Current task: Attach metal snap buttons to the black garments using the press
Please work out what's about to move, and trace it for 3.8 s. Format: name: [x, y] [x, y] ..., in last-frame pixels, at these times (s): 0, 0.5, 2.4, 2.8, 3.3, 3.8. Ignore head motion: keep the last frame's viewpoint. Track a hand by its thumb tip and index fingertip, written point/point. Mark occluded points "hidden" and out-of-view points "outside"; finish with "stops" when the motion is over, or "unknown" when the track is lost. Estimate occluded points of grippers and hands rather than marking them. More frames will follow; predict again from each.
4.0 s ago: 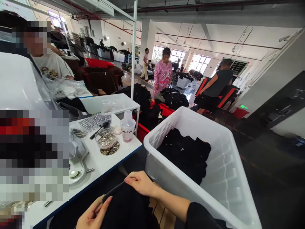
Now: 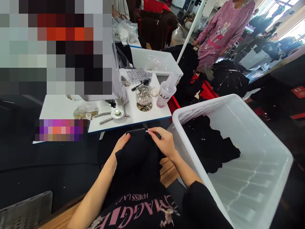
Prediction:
black garment: [137, 155] [135, 155] hidden hidden [125, 161] [134, 151]
right hand: [151, 133]/[148, 131] [149, 133]/[146, 131] [164, 120]/[158, 113] unknown

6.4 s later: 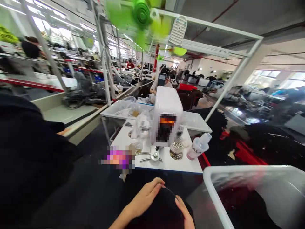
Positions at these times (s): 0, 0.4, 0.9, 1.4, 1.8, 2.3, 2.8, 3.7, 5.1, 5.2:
black garment: [157, 209] [155, 210] [152, 190] [159, 210] [159, 212] [158, 216] [163, 203] [163, 203] [149, 214] [149, 215]
small metal snap button: hidden hidden hidden hidden hidden [176, 142] [170, 171] [166, 177] [156, 155] [156, 155]
left hand: [158, 182]/[163, 185] [153, 180]/[151, 185] [151, 162]/[150, 165] [155, 185]/[156, 191] [153, 189]/[155, 190] [155, 191]/[154, 195] [161, 176]/[163, 172] [166, 180]/[165, 174] [128, 198]/[129, 203] [127, 198]/[128, 203]

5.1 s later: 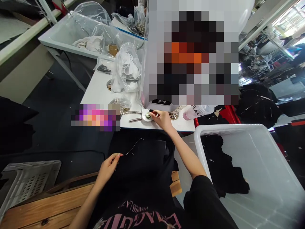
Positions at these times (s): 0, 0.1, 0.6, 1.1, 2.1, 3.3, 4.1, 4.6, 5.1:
black garment: [143, 160] [143, 160] [144, 160] [143, 161] [144, 162] [146, 162] [146, 145] [146, 140] [145, 141]
left hand: [120, 154]/[122, 155] [119, 154]/[122, 155] [123, 153]/[125, 154] [123, 154]/[125, 155] [124, 155]/[126, 156] [141, 145]/[143, 140] [146, 122]/[145, 124] [145, 113]/[142, 118] [143, 114]/[140, 118]
right hand: [150, 114]/[150, 116] [150, 114]/[150, 115] [150, 115]/[150, 115] [150, 114]/[151, 115] [150, 114]/[151, 114] [157, 147]/[160, 147] [157, 122]/[156, 124] [154, 114]/[153, 115] [154, 114]/[153, 115]

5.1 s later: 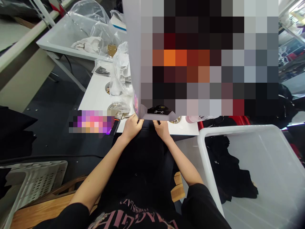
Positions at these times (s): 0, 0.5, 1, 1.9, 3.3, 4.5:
black garment: [145, 146] [144, 147] [143, 147] [143, 149] [145, 162] [146, 169]
left hand: [142, 118]/[139, 123] [147, 121]/[146, 120] [148, 122]/[148, 116] [148, 122]/[148, 118] [140, 156]/[143, 157] [142, 175]/[150, 171]
right hand: [154, 118]/[153, 119] [152, 118]/[151, 121] [150, 121]/[149, 116] [150, 121]/[149, 117] [151, 157]/[150, 156] [178, 146]/[175, 141]

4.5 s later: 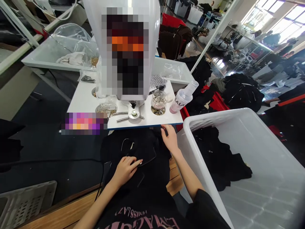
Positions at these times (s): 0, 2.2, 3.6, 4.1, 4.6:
black garment: [138, 159] [147, 150] hidden hidden [139, 152]
left hand: [135, 165]/[142, 160] [147, 157]/[149, 157] unknown
right hand: [162, 130]/[159, 126] [202, 55]/[204, 54] [187, 74]/[186, 72] [186, 71]/[185, 76] unknown

